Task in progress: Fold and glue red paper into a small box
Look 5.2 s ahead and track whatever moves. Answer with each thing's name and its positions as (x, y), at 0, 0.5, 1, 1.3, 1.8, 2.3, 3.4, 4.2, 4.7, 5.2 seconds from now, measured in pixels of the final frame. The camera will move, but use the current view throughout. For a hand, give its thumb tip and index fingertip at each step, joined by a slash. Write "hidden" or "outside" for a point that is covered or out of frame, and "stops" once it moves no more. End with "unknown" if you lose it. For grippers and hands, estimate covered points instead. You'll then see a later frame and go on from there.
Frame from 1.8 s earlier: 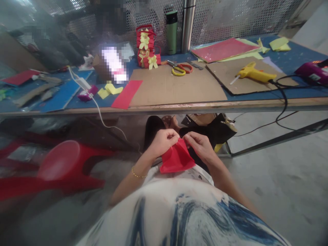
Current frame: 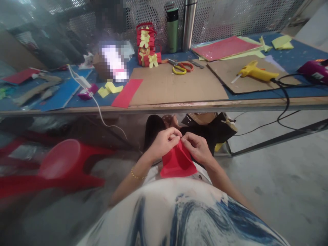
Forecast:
folded red paper box: (178, 161) (178, 162) (178, 162) (178, 152) (179, 147) (181, 150) (184, 151) (182, 154) (176, 129) (166, 73)
left hand: (179, 139)/(180, 140) (179, 142)/(183, 139) (180, 138)/(183, 137) (168, 126)/(175, 129) (177, 136)/(172, 139) (176, 139)/(173, 141) (180, 141)/(177, 141) (174, 138)/(174, 144) (169, 111)/(167, 119) (167, 59)/(161, 65)
right hand: (180, 139)/(183, 146) (182, 139)/(185, 147) (179, 139)/(183, 145) (184, 135)/(185, 141) (188, 133)/(187, 137) (185, 137)/(185, 142) (184, 136)/(184, 140) (183, 139)/(183, 143) (178, 112)/(177, 117) (170, 58)/(169, 63)

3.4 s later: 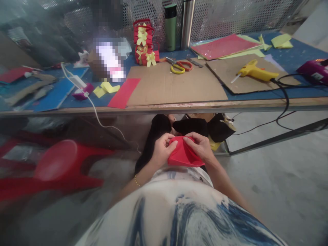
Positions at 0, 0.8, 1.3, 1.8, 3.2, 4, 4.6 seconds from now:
folded red paper box: (183, 152) (181, 155) (175, 131) (164, 73) (163, 75) (166, 75) (167, 75)
left hand: (179, 143)/(176, 143) (173, 139)/(172, 146) (167, 113)/(166, 120) (165, 57)/(159, 64) (161, 62)/(162, 68) stops
right hand: (183, 138)/(183, 142) (182, 140)/(181, 144) (176, 113)/(175, 118) (168, 57)/(167, 62) (165, 64)/(167, 66) (168, 56)/(172, 69) (168, 57)/(170, 67)

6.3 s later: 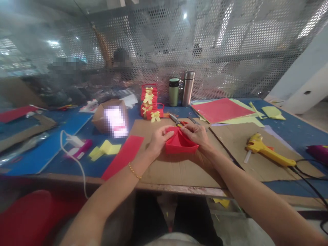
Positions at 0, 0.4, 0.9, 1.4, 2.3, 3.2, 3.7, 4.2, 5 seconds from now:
folded red paper box: (180, 141) (178, 141) (177, 141) (177, 140) (180, 142) (182, 150) (184, 152) stops
left hand: (175, 132)/(174, 128) (176, 133)/(172, 132) (174, 133)/(172, 131) (175, 132)/(170, 130) (176, 131)/(175, 131) (178, 135)/(177, 138) (181, 136)/(179, 141) (181, 137)/(181, 141) (180, 137)/(182, 136)
right hand: (181, 128)/(182, 134) (180, 128)/(182, 134) (180, 129)/(180, 133) (177, 131)/(179, 130) (183, 133)/(178, 128) (180, 134)/(178, 134) (178, 133)/(180, 136) (179, 134)/(178, 134) (184, 136)/(179, 137)

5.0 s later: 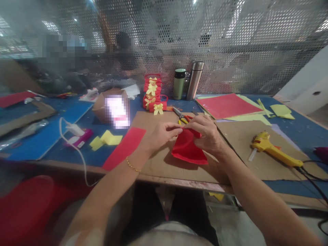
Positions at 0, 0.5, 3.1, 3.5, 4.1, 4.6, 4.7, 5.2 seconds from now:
folded red paper box: (188, 147) (190, 147) (178, 130) (178, 129) (177, 131) stops
yellow hot glue gun: (268, 146) (268, 146) (254, 111) (237, 119) (218, 127) (213, 135) stops
left hand: (184, 131)/(186, 130) (185, 131)/(183, 131) (175, 120)/(176, 120) (175, 120)/(175, 120) (177, 121)/(178, 122) stops
right hand: (188, 131)/(183, 131) (191, 129)/(190, 131) (249, 126)/(239, 118) unknown

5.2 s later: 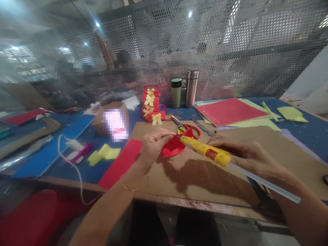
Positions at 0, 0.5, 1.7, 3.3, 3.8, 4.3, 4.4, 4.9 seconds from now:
yellow hot glue gun: (209, 152) (210, 151) (211, 152) hidden hidden (259, 149) (262, 151) (262, 151)
left hand: (173, 136)/(176, 136) (173, 135)/(176, 136) (176, 140)/(176, 138) (167, 131)/(166, 129) (166, 129)/(164, 131) (167, 128)/(165, 130) (168, 129)/(166, 129) (170, 130)/(165, 132)
right hand: (220, 161)/(206, 149) (222, 160)/(206, 148) (227, 161)/(206, 151) unknown

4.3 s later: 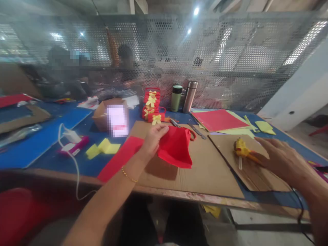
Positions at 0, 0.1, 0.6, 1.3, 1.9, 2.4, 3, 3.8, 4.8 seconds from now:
folded red paper box: (175, 146) (175, 146) (175, 146) (184, 134) (179, 146) (178, 152) (176, 150) (176, 150) (174, 155)
left hand: (171, 127)/(168, 128) (172, 127)/(169, 127) (173, 128)/(168, 131) (177, 136)/(177, 134) (183, 140)/(183, 139) (182, 145)/(184, 144) (183, 143)/(182, 142) (186, 146)/(182, 148) (185, 143)/(180, 142)
right hand: (243, 145)/(243, 142) (233, 142)/(229, 138) (184, 136)/(185, 142) (192, 132)/(191, 138) (189, 141)/(183, 132) (190, 140)/(189, 143) (188, 141)/(187, 143) (187, 142)/(191, 150) (188, 146)/(184, 146)

